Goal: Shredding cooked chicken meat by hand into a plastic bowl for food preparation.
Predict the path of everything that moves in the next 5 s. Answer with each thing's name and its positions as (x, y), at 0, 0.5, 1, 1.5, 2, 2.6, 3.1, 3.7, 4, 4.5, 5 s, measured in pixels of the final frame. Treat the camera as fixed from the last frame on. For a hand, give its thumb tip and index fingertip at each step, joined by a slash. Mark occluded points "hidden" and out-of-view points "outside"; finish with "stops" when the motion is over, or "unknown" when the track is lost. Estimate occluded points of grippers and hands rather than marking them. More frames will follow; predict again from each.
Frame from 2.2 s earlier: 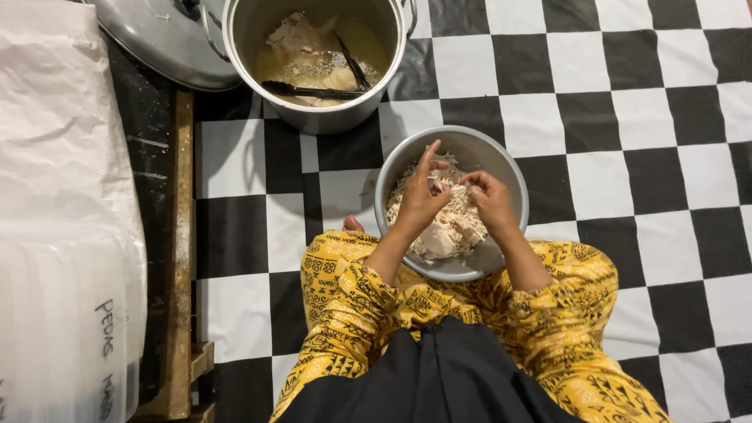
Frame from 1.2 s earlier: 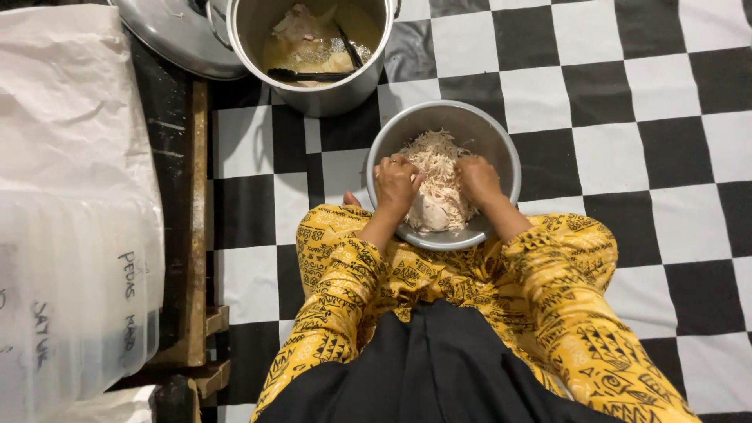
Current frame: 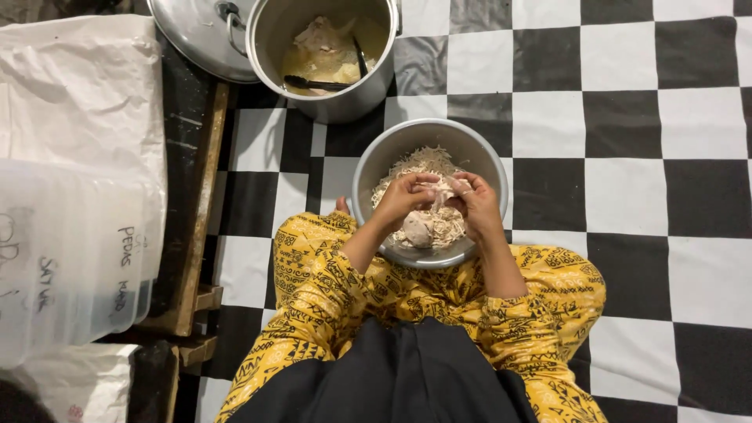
cooked chicken piece: hidden hidden hidden hidden hidden hidden hidden (449, 197) (448, 195) (475, 200) (473, 200)
left hand: (433, 195)/(434, 178) (432, 189)/(425, 168) (433, 184)/(422, 151) (433, 201)/(421, 160) (435, 201)/(423, 160) (434, 201)/(422, 161) (434, 184)/(431, 179) (443, 209)/(449, 192) (447, 208)/(446, 178) (417, 190)/(426, 177) (439, 198)/(439, 190)
right hand: (456, 181)/(458, 175) (443, 200)/(449, 188) (448, 181)/(443, 163) (439, 201)/(443, 189) (442, 202)/(445, 191) (459, 199)/(451, 188) (479, 192)/(474, 182) (453, 211)/(461, 196) (448, 194)/(454, 182) (466, 207)/(467, 193) (476, 200)/(468, 182)

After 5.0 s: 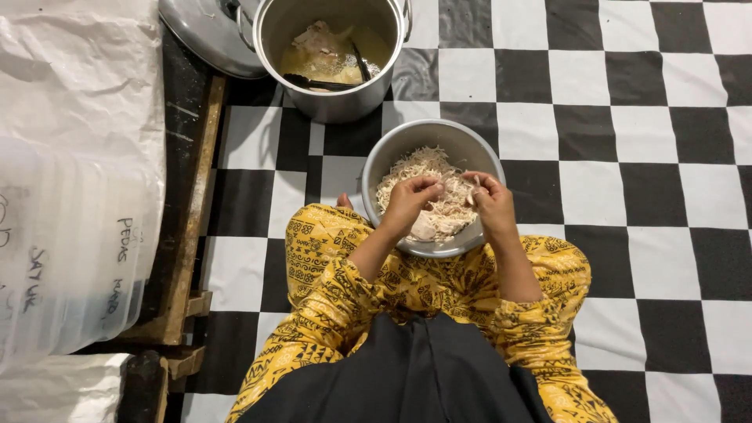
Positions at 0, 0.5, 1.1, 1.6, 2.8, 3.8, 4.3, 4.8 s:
cooked chicken piece: (472, 190) (464, 189) (452, 188) (453, 184) (453, 195) (443, 192) stops
left hand: (441, 188)/(439, 182) (443, 191)/(441, 184) (444, 189)/(442, 186) (445, 190)/(444, 183) (449, 203)/(445, 196) (447, 198)/(441, 183) (445, 197)/(440, 194) (443, 197)/(440, 194)
right hand: (474, 191)/(467, 174) (469, 189)/(461, 181) (449, 189)/(454, 179) (455, 187)/(458, 175) (460, 186)/(465, 174) (448, 204)/(449, 192) (451, 200)/(452, 188) (451, 199)/(453, 186)

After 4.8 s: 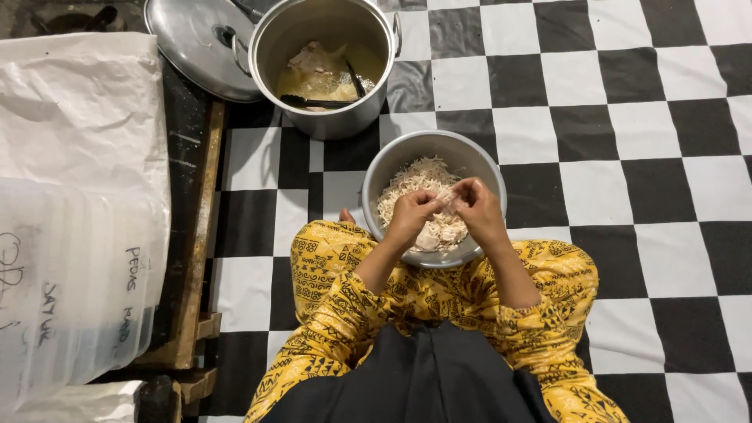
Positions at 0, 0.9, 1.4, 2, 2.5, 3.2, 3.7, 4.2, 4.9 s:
cooked chicken piece: (448, 201) (444, 195) (451, 189) (448, 183) (461, 194) (471, 185) (465, 178) (456, 183) (418, 182)
left hand: (445, 203)/(442, 200) (447, 203)/(441, 179) (446, 196)/(449, 195) (444, 191)/(443, 188) (460, 204)/(450, 198) (448, 195)/(446, 189) (436, 191)/(436, 174) (453, 196)/(450, 193) (417, 186)/(423, 174)
right hand: (453, 204)/(454, 191) (452, 205)/(450, 195) (449, 196)/(450, 189) (450, 189)/(452, 178) (470, 191)/(472, 175) (471, 189)/(475, 175) (465, 182)/(474, 165) (457, 194)/(464, 162) (472, 188)/(461, 179)

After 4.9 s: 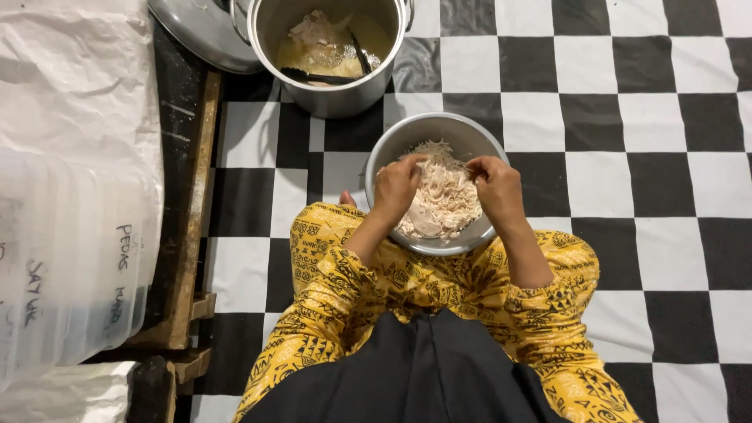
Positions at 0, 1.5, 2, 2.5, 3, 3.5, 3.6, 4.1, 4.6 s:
cooked chicken piece: (421, 167) (448, 164) (443, 168) (439, 173) (447, 165) (458, 151) (458, 150) (459, 177) hidden
left hand: (419, 171)/(425, 159) (447, 174)/(445, 170) (446, 175)/(443, 166) (440, 175)/(438, 168) (445, 172)/(444, 167) (452, 154)/(454, 153) (454, 151)/(455, 150) (452, 178)/(452, 178) (428, 211)/(426, 210)

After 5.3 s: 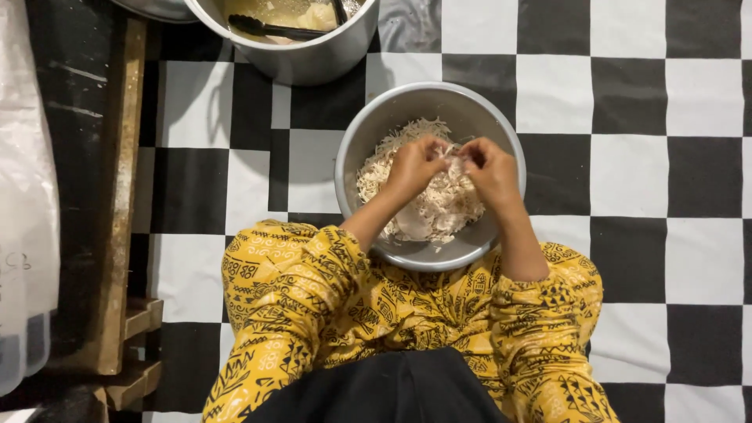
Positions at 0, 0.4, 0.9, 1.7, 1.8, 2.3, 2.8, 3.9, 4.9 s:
cooked chicken strip: (452, 153) (480, 154) (424, 145) (440, 151) (445, 151) (441, 155) (443, 154) (449, 160) hidden
left hand: (450, 164)/(449, 150) (439, 195)/(438, 198) (430, 159)/(428, 149) (432, 159)/(434, 153) (437, 162)/(436, 158) (443, 166)/(440, 163) (442, 164)/(440, 163) (440, 162)/(439, 158) (446, 204)/(439, 196)
right hand: (466, 166)/(461, 155) (482, 149)/(486, 144) (453, 186)/(447, 182) (464, 155)/(461, 147) (447, 165)/(453, 150) (446, 168)/(453, 154) (448, 159)/(456, 143) (451, 162)/(454, 151) (455, 175)/(453, 164)

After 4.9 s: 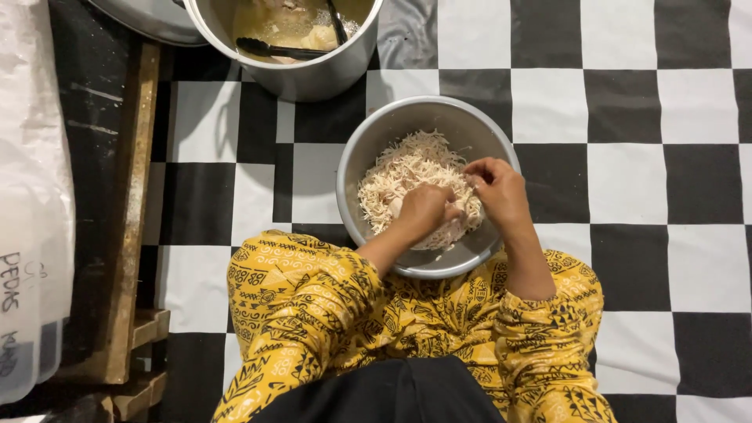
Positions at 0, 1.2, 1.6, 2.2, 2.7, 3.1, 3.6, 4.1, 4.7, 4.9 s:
cooked chicken piece: (452, 207) (466, 175) (492, 170) (455, 174) (457, 173) (470, 176) (474, 172) (498, 177) (467, 165) (468, 169)
left hand: (458, 211)/(450, 203) (456, 174)/(457, 170) (450, 167)/(457, 158) (446, 177)/(450, 135) (447, 173)/(449, 127) (475, 191)/(467, 170) (470, 193)/(466, 177) (449, 157)/(450, 152) (456, 165)/(455, 159) (465, 175)/(463, 167)
right hand: (468, 184)/(465, 173) (463, 179)/(479, 145) (490, 160)/(488, 147) (453, 181)/(449, 159) (466, 176)/(462, 169) (479, 162)/(476, 156) (469, 173)/(477, 148) (507, 159)/(499, 150) (496, 167)/(491, 160) (466, 175)/(474, 165)

